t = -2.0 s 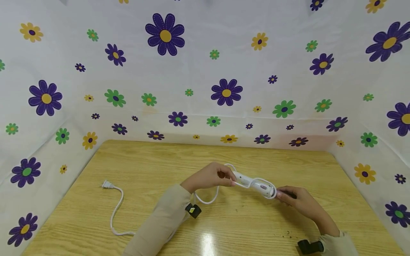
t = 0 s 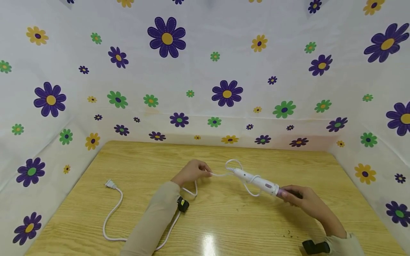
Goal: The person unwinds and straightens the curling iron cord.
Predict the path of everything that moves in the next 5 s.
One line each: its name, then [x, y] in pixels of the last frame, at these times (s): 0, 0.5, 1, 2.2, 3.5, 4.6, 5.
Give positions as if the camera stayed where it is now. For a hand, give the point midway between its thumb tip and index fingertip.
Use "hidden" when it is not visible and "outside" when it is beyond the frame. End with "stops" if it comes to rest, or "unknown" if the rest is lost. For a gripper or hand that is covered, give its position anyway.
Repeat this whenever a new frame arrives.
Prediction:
white and purple curling iron with cord: [261, 183] [259, 189] [256, 191] stops
left hand: [212, 173] [209, 163] [207, 154] [213, 162] [226, 178] [221, 163] [222, 163]
right hand: [279, 189] [278, 193] [274, 194] [273, 196] stops

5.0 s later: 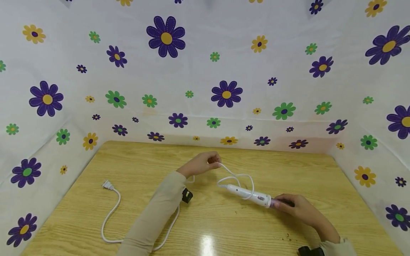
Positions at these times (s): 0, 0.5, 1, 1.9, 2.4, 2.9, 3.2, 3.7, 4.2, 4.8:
white and purple curling iron with cord: [254, 196] [256, 194] [257, 188] [263, 185] [261, 190] [258, 195] [258, 194] [263, 194] [270, 190] [282, 180]
left hand: [221, 164] [222, 167] [218, 180] [211, 181] [208, 170] [210, 159] [207, 155] [190, 150] [178, 148] [173, 152]
right hand: [272, 200] [273, 198] [275, 193] [282, 191] [279, 196] [275, 198] [275, 199] [279, 200] [285, 198] [297, 184]

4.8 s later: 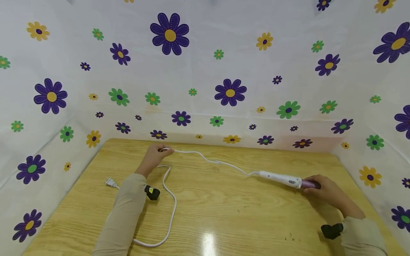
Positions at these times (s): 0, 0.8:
white and purple curling iron with cord: [286, 180] [302, 182]
left hand: [176, 150] [185, 161]
right hand: [301, 184] [319, 185]

